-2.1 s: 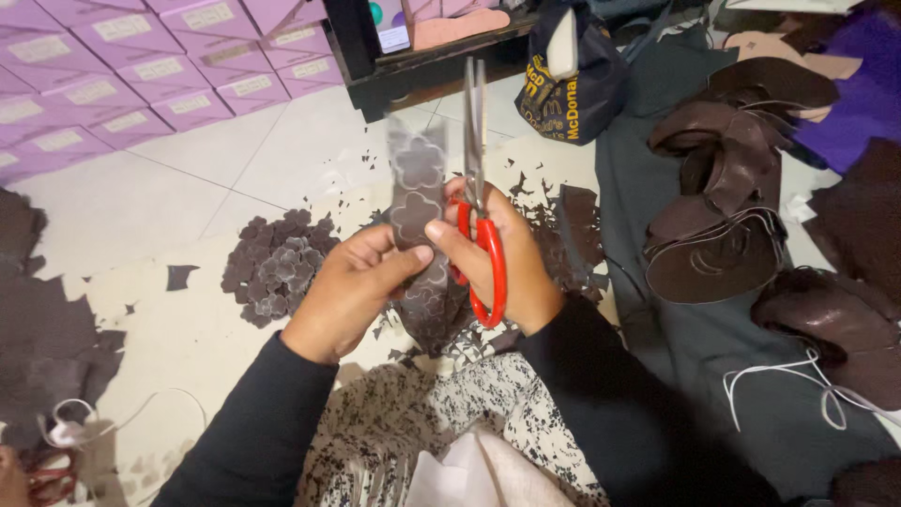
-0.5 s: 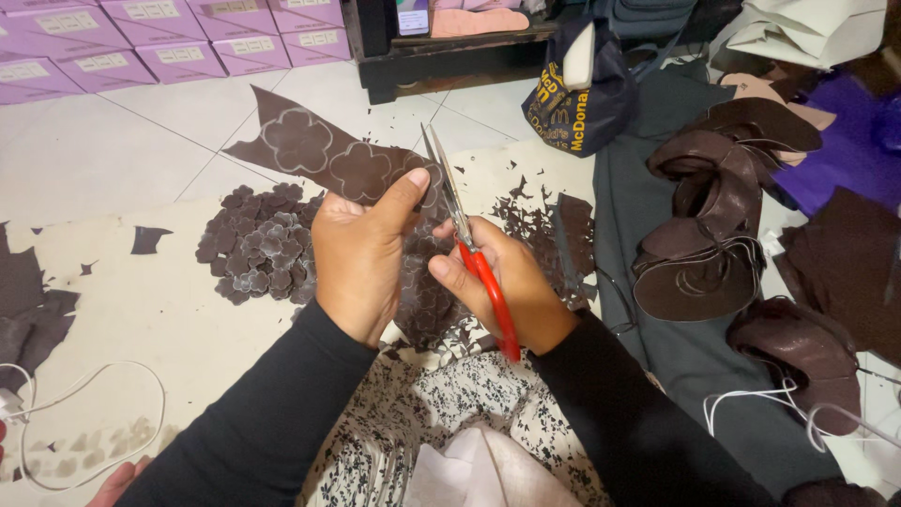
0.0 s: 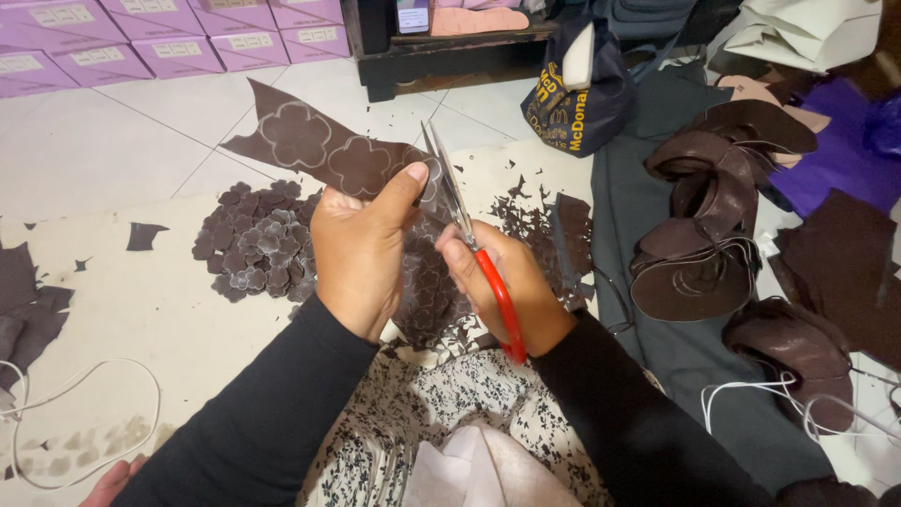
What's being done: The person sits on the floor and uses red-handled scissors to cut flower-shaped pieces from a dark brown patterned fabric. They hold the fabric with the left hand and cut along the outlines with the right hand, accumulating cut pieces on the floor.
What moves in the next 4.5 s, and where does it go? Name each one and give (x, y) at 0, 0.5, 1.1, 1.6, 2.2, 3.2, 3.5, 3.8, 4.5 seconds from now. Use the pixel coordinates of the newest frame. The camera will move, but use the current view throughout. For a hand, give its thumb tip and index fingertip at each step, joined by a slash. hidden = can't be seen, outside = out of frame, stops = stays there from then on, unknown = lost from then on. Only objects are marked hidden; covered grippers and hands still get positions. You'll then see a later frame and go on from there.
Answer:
red-handled scissors: (470, 239) (473, 242) (495, 214) (469, 231) (528, 198) (485, 228) (479, 231) (479, 237) (479, 243)
brown fabric strip with flower outlines: (342, 155) (343, 151) (369, 146) (375, 149) (431, 201) (435, 217) (434, 213) (429, 219) (422, 223)
left hand: (416, 169)/(411, 170) (410, 173)/(397, 161) (414, 178)/(408, 160) (402, 170)/(412, 161) (480, 249)/(468, 274) (428, 188)/(433, 184) (427, 191)/(434, 166) (427, 194)/(405, 148) (419, 193)/(392, 147)
right hand: (448, 249)/(438, 255) (450, 251)/(446, 260) (461, 238)/(490, 221) (448, 254)/(453, 281) (487, 220)/(500, 206) (459, 261)/(465, 262) (459, 270)/(469, 266) (457, 277)/(466, 272) (464, 271)/(478, 283)

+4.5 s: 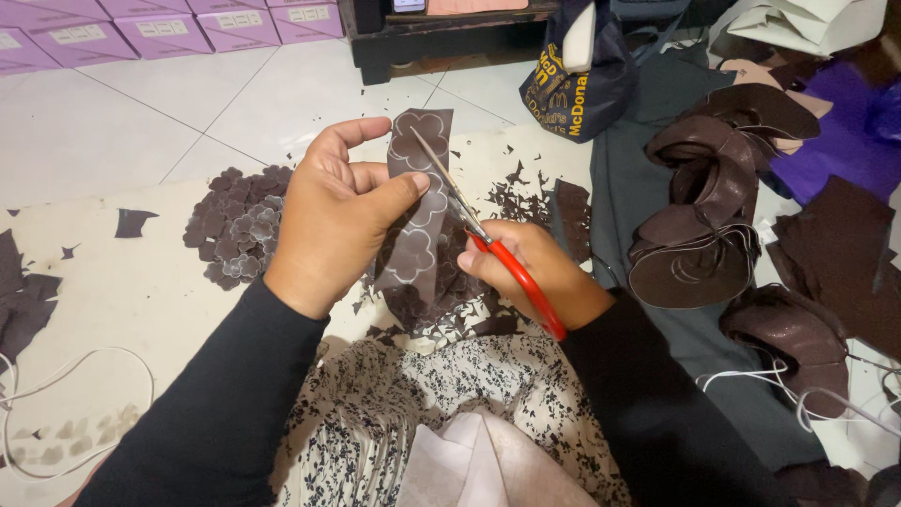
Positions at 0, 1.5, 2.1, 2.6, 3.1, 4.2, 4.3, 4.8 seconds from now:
brown fabric strip with flower outlines: (420, 208) (399, 215) (413, 222) (417, 217) (433, 215) (464, 214) (469, 214) (470, 223)
left hand: (416, 177)/(388, 129) (400, 190)/(367, 139) (414, 191)/(385, 149) (416, 185)/(405, 184) (423, 183)/(403, 187) (426, 179)/(407, 182) (427, 177)/(407, 180) (418, 169)/(418, 172)
right hand: (462, 258)/(476, 271) (465, 273)/(483, 290) (461, 270)/(479, 282) (463, 277)/(477, 282) (463, 259)/(460, 271) (472, 272)/(460, 269) (471, 266)/(456, 264) (456, 271)/(470, 273)

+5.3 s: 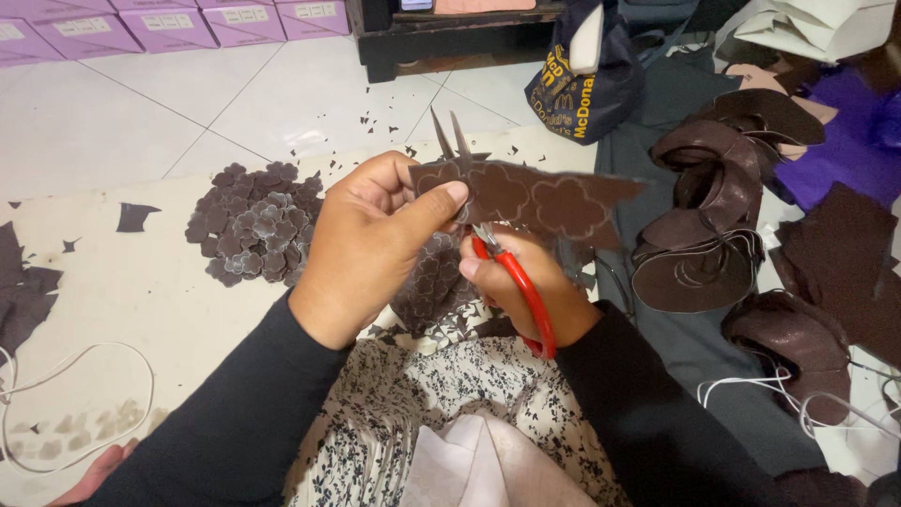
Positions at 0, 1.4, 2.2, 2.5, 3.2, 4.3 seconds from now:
red-handled scissors: (484, 234) (478, 237) (505, 214) (528, 193) (521, 200) (480, 238)
brown fabric strip with flower outlines: (518, 197) (492, 210) (473, 184) (458, 181) (455, 250) (428, 224)
left hand: (453, 192)/(443, 201) (430, 184)/(432, 188) (410, 158)/(428, 163) (402, 154)/(405, 158) (465, 234)/(460, 214) (429, 167)/(414, 164)
right hand: (466, 266)/(476, 278) (473, 262)/(472, 278) (486, 235)/(483, 257) (502, 217)/(490, 242) (482, 218)/(473, 225) (456, 266)/(462, 273)

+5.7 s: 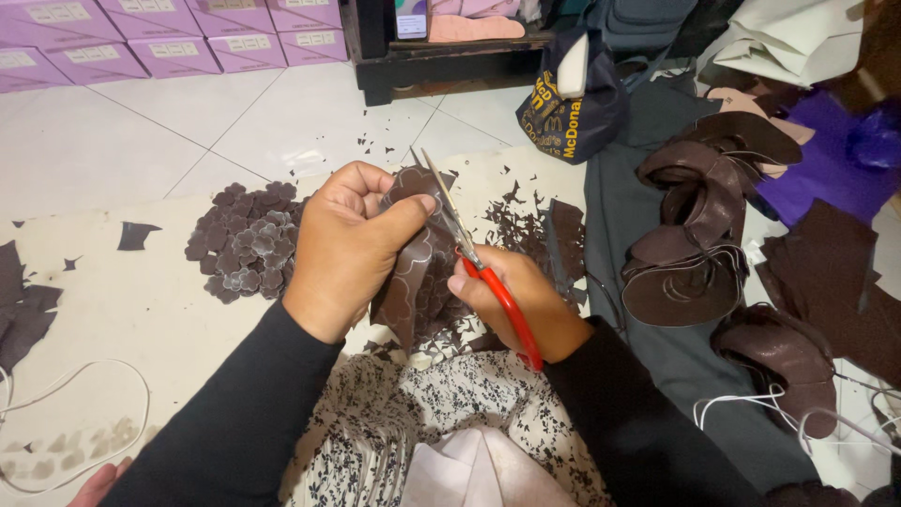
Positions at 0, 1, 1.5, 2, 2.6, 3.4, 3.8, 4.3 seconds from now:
red-handled scissors: (469, 255) (468, 254) (474, 248) (475, 246) (474, 251) (489, 239) (481, 239) (469, 248)
brown fabric strip with flower outlines: (412, 256) (405, 268) (434, 262) (421, 262) (407, 267) (404, 193) (388, 183) (364, 199)
left hand: (424, 201)/(400, 192) (425, 207)/(423, 203) (433, 198)/(427, 205) (424, 193)/(435, 196) (419, 203)/(428, 208) (430, 203)/(478, 209) (392, 192)/(418, 190) (422, 180)/(427, 180)
right hand: (453, 281)/(464, 294) (455, 288)/(466, 297) (464, 277)/(454, 283) (463, 274)/(474, 289) (458, 273)/(475, 295) (468, 263)/(464, 273) (458, 257)/(467, 280) (444, 270)/(443, 279)

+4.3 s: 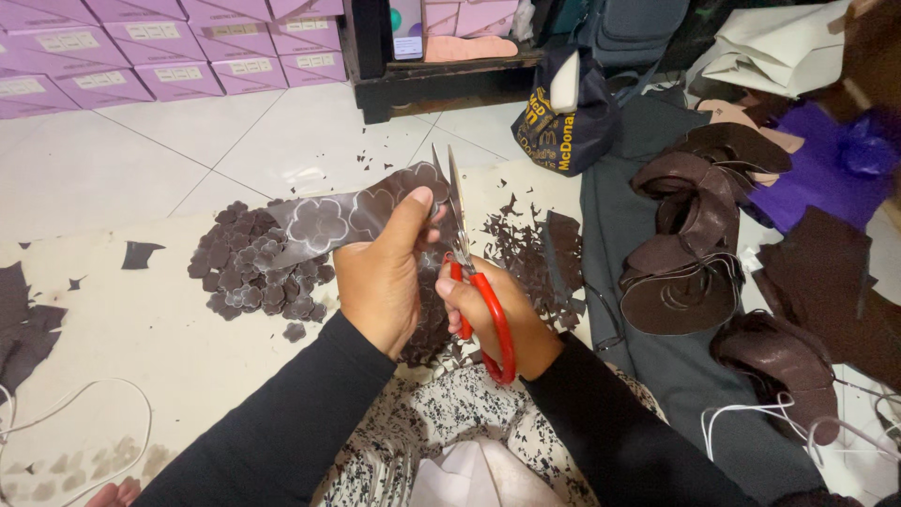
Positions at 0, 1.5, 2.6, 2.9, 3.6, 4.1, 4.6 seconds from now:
red-handled scissors: (466, 261) (462, 258) (468, 257) (470, 255) (497, 233) (461, 257) (462, 259)
brown fabric strip with flower outlines: (363, 214) (360, 210) (368, 217) (365, 216) (457, 178) (396, 150) (409, 160)
left hand: (419, 195)/(424, 195) (426, 207)/(428, 206) (426, 207)/(435, 203) (430, 209)/(438, 213) (444, 234)/(449, 217) (410, 200)/(405, 183) (416, 204)/(404, 178)
right hand: (443, 283)/(441, 291) (445, 283)/(447, 294) (446, 276)/(457, 296) (453, 275)/(466, 299) (460, 262)/(464, 266) (443, 291)/(451, 302) (446, 293)/(457, 300)

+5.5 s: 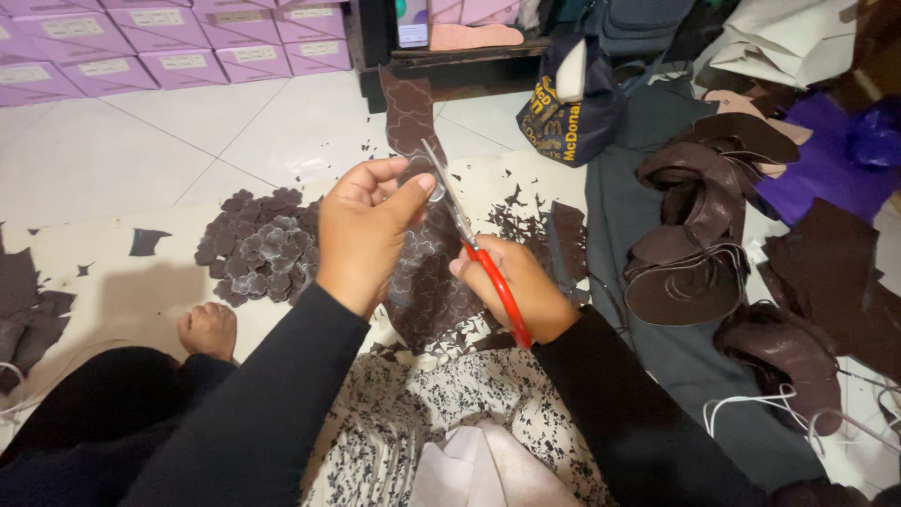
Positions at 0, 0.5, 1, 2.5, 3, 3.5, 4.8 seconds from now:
red-handled scissors: (469, 241) (486, 229) (485, 234) (501, 219) (490, 223) (468, 228) (515, 197)
brown fabric strip with flower outlines: (412, 134) (403, 155) (410, 169) (429, 163) (416, 158) (394, 148) (431, 141)
left hand: (425, 181)/(413, 164) (453, 188)/(446, 178) (457, 194)/(449, 187) (476, 180)/(467, 174) (465, 179)/(457, 174) (439, 183)/(432, 166) (441, 207)/(451, 189)
right hand: (456, 265)/(465, 276) (471, 253)/(473, 267) (473, 255)/(478, 269) (488, 242)/(486, 250) (475, 242)/(475, 253) (450, 258)/(453, 264) (491, 216)/(476, 225)

